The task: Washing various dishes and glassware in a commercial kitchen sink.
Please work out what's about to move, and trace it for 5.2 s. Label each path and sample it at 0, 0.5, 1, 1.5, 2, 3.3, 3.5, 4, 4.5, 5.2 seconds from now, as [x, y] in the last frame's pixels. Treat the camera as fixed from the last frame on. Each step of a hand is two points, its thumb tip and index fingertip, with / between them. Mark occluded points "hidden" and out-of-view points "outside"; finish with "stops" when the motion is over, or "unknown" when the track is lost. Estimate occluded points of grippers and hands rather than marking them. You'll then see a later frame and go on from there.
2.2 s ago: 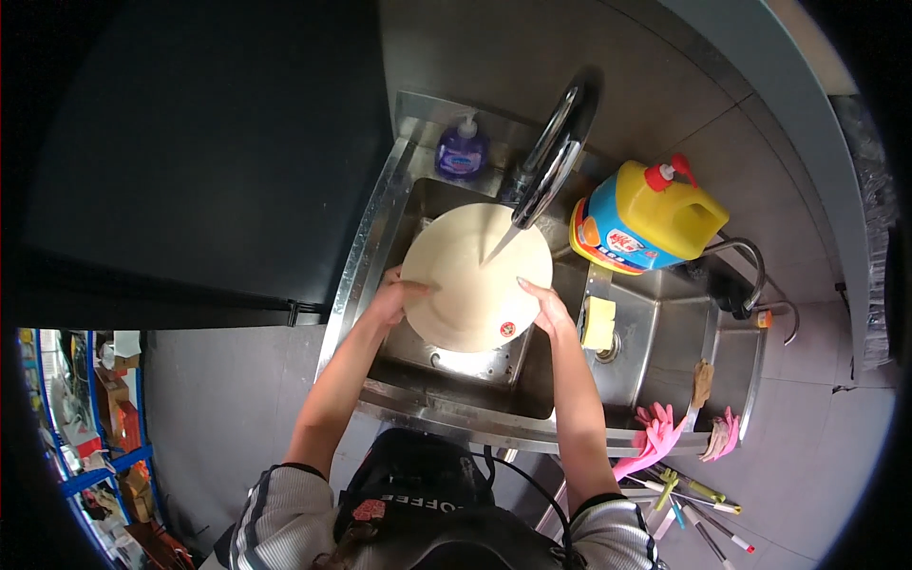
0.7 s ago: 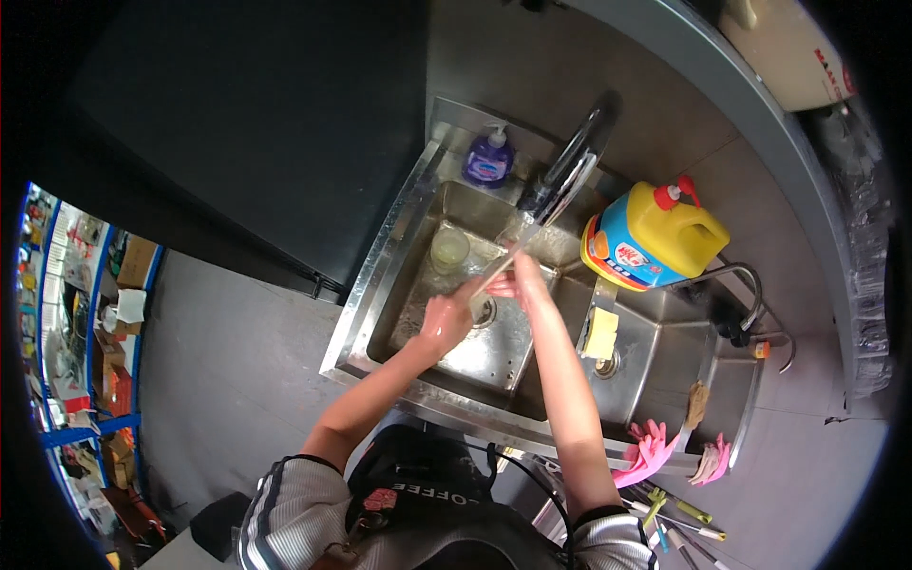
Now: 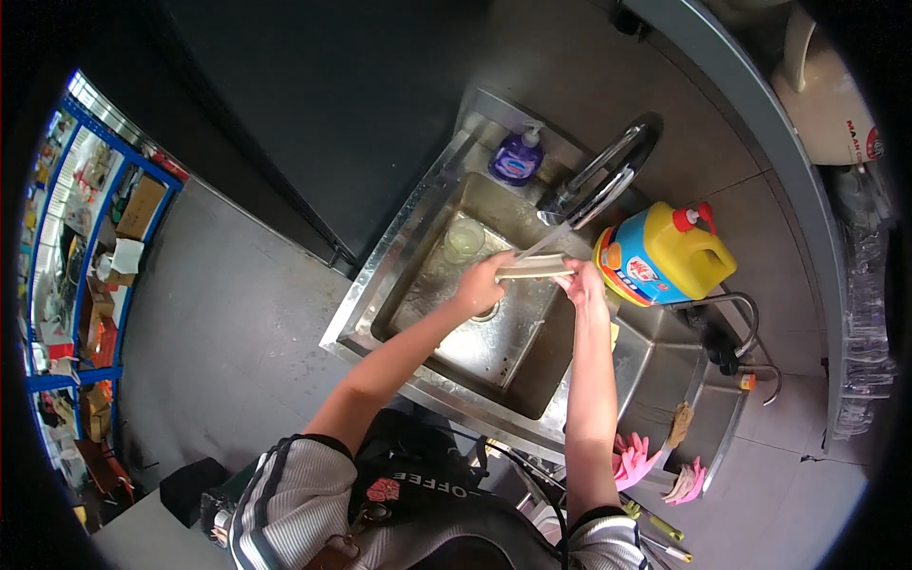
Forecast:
large cream plate: [536, 266] [546, 309] [553, 335] [546, 348] [545, 351] [538, 337] [518, 337] [483, 350] [380, 374] hidden
black-framed glass cabinet door: hidden hidden hidden hidden [199, 116] [109, 190] [82, 215] [67, 212] hidden hidden
left hand: [499, 281]/[509, 253] [516, 308]/[533, 283] [573, 219]/[548, 209] [485, 258]/[472, 271] [319, 222]/[275, 213] [184, 371]/[167, 361] [155, 392]/[139, 381] [126, 397]/[113, 382] [296, 432]/[268, 397] unknown
right hand: [568, 261]/[563, 259] [583, 318]/[578, 311] [582, 352]/[581, 342] [583, 365]/[589, 350] [588, 368]/[592, 352] [590, 356]/[591, 333] [573, 352]/[574, 331] [542, 372]/[538, 356] [454, 396]/[451, 374] unknown

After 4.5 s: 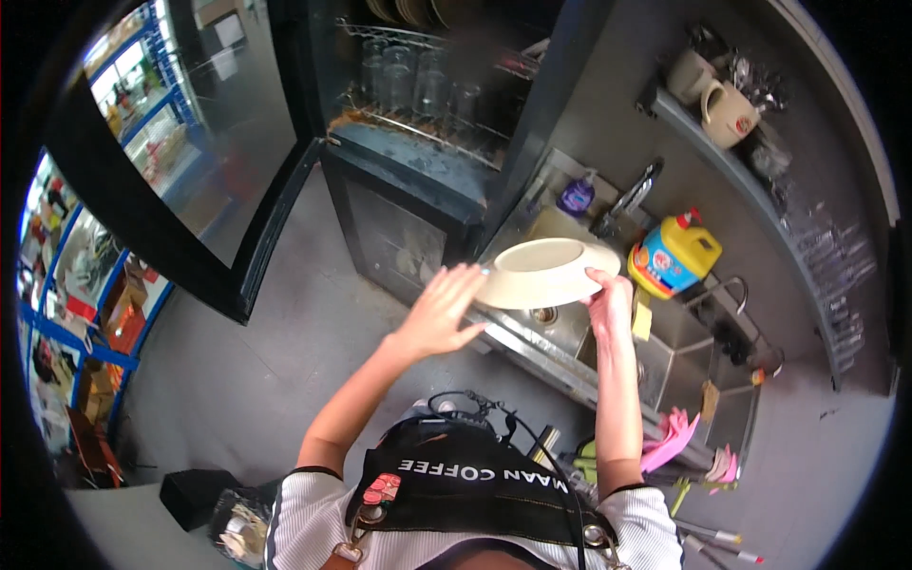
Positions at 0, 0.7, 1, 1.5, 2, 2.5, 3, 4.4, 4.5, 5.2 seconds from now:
large cream plate: [544, 272] [446, 37] outside outside [482, 4] [489, 0] [496, 12] outside outside [484, 5]
left hand: [477, 316]/[478, 271] [372, 106]/[377, 62] [362, 33]/[372, 2] outside outside outside outside outside outside outside
right hand: [595, 271]/[589, 266] [485, 15]/[476, 12] outside outside outside outside outside outside outside outside

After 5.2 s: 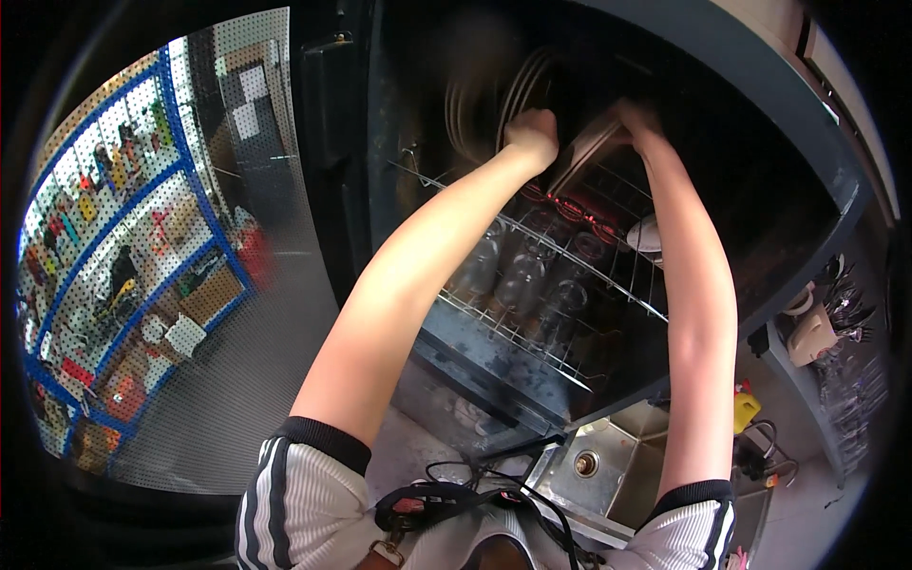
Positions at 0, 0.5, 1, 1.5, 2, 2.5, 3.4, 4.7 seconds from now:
large cream plate: [589, 151] [602, 157] [604, 150] [590, 145] [573, 137] [584, 118] [557, 125] [540, 135]
black-framed glass cabinet door: [178, 256] [178, 256] [178, 256] [178, 256] [178, 256] [178, 256] [178, 256] [174, 322]
left hand: [550, 139]/[544, 133] [555, 128]/[556, 128] [559, 126]/[555, 124] [561, 130]/[557, 128] [549, 128]/[547, 130] [563, 137]/[553, 108] [558, 127]/[532, 118] [167, 537]/[158, 522]
right hand: [610, 101]/[616, 102] [637, 114]/[636, 119] [652, 108]/[646, 111] [632, 98]/[626, 102] [599, 78]/[597, 81] [587, 64]/[592, 70] [566, 67]/[578, 66] [685, 511]/[680, 509]

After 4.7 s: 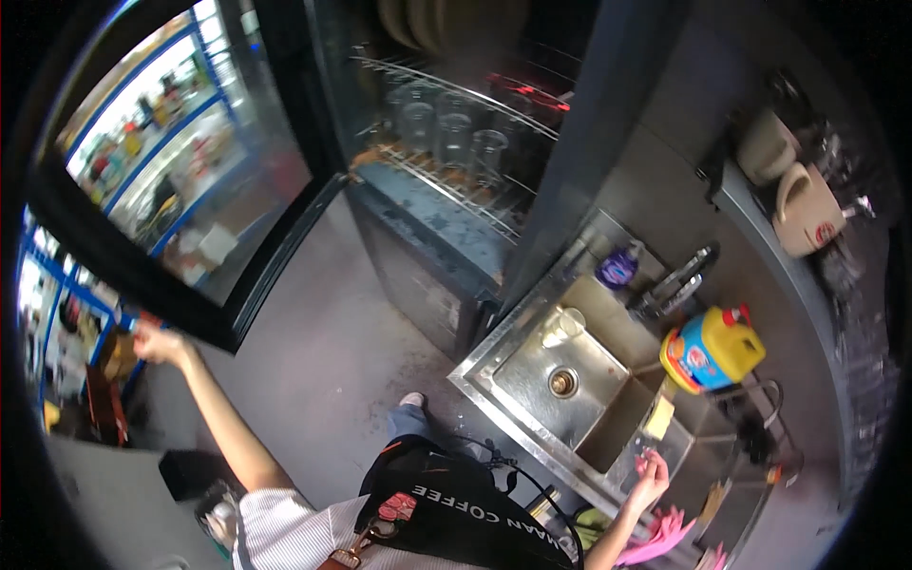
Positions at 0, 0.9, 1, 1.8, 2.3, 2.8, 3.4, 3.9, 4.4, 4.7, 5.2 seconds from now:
black-framed glass cabinet door: [178, 164] [400, 89] [434, 81] hidden hidden hidden hidden hidden hidden hidden hidden
tall clear drinking glass: [566, 326] [566, 326] [566, 326] [566, 326] [566, 326] [559, 322] [567, 332] [569, 350] [592, 357] [599, 336] [564, 345]
small clear drinking glass: [551, 338] [551, 338] [551, 338] [551, 338] hidden hidden hidden [555, 368] [577, 379] [584, 383] [587, 402]
left hand: [125, 325]/[126, 321] [498, 274]/[479, 259] [512, 265]/[495, 247] [525, 274]/[514, 257] [555, 339]/[548, 346] [549, 326]/[549, 332] [551, 332]/[550, 339] [555, 348]/[548, 352] [594, 379]/[591, 342] [603, 357]/[593, 321] [570, 364]/[553, 330]
right hand: [652, 453]/[647, 449] [634, 437]/[627, 433] [633, 448]/[627, 444] [624, 476]/[622, 471] [589, 403]/[587, 399] [580, 429]/[575, 425] [555, 378]/[574, 361] [545, 372]/[566, 347] [562, 384]/[587, 361] [567, 389]/[594, 372] [569, 407]/[592, 391]

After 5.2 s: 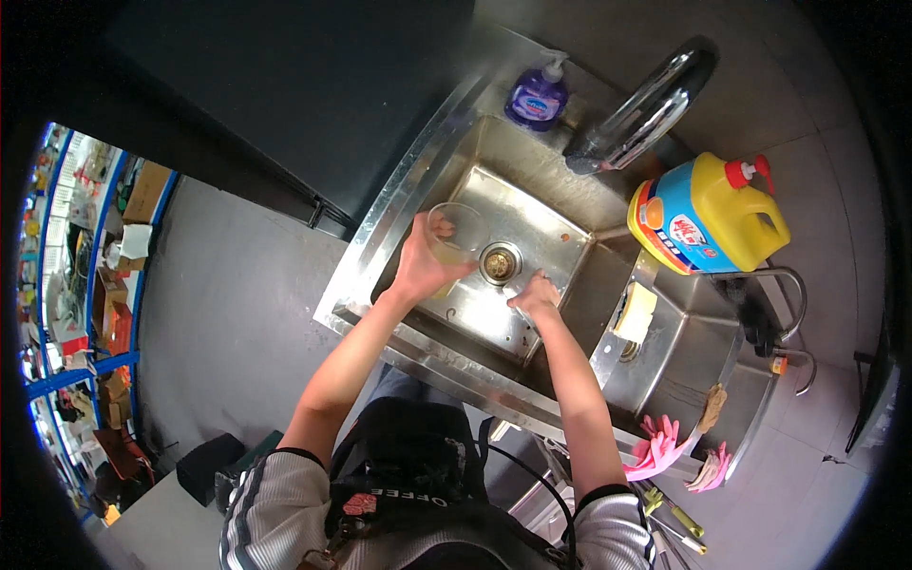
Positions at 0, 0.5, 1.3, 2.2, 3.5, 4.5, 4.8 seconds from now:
tall clear drinking glass: [453, 239] [436, 256] [437, 265] [466, 266] [509, 246] [515, 243] [520, 242]
small clear drinking glass: [536, 292] [540, 290] [570, 254] stops
left hand: [474, 264]/[441, 215] [460, 280]/[428, 236] [455, 293]/[421, 248] [479, 260]/[476, 241] [517, 269]/[496, 224] stops
right hand: [512, 302]/[542, 274] [519, 292]/[538, 267] [551, 249]/[584, 254] [590, 349]/[589, 341] [572, 195]/[576, 199] [600, 170]/[596, 168] [598, 173]/[594, 171]

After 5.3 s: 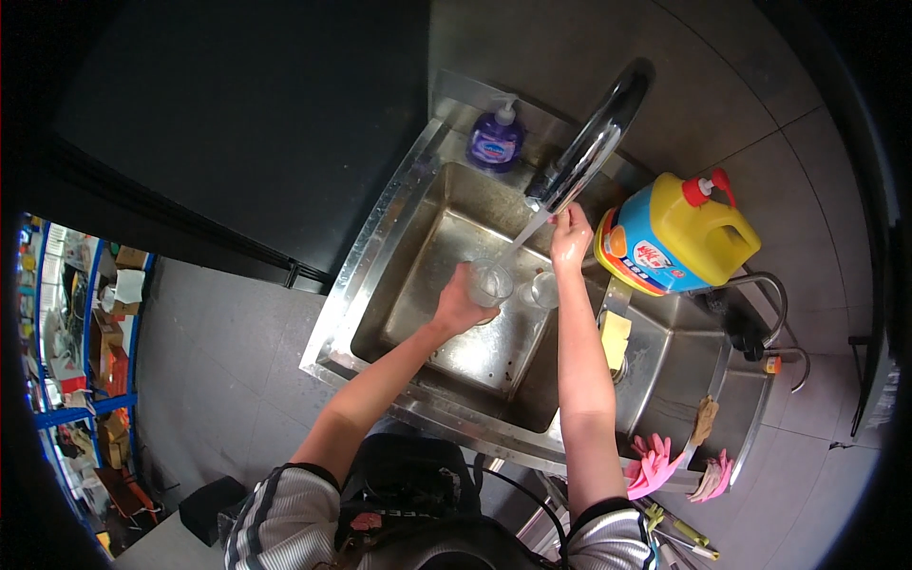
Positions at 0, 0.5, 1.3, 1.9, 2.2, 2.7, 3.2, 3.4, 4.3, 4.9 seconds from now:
tall clear drinking glass: [489, 285] [476, 290] [479, 250] [493, 260] [528, 272] [478, 275] [472, 302] [465, 321] [411, 304] [410, 301]
left hand: [496, 308]/[473, 267] [499, 273]/[481, 254] [447, 254]/[452, 260] [466, 250]/[473, 252] [510, 255]/[494, 256] [427, 292]/[424, 286] [390, 297]/[394, 297] [377, 295]/[384, 297] [368, 319]/[376, 320] [371, 322]/[377, 322]
right hand: [562, 206]/[558, 205] [541, 287]/[544, 281] [485, 234]/[467, 247] [511, 251]/[502, 247] [531, 255]/[524, 255] [466, 291]/[497, 267] [470, 314]/[498, 290] [458, 329]/[480, 307] [429, 327]/[443, 298] [517, 285]/[546, 283]

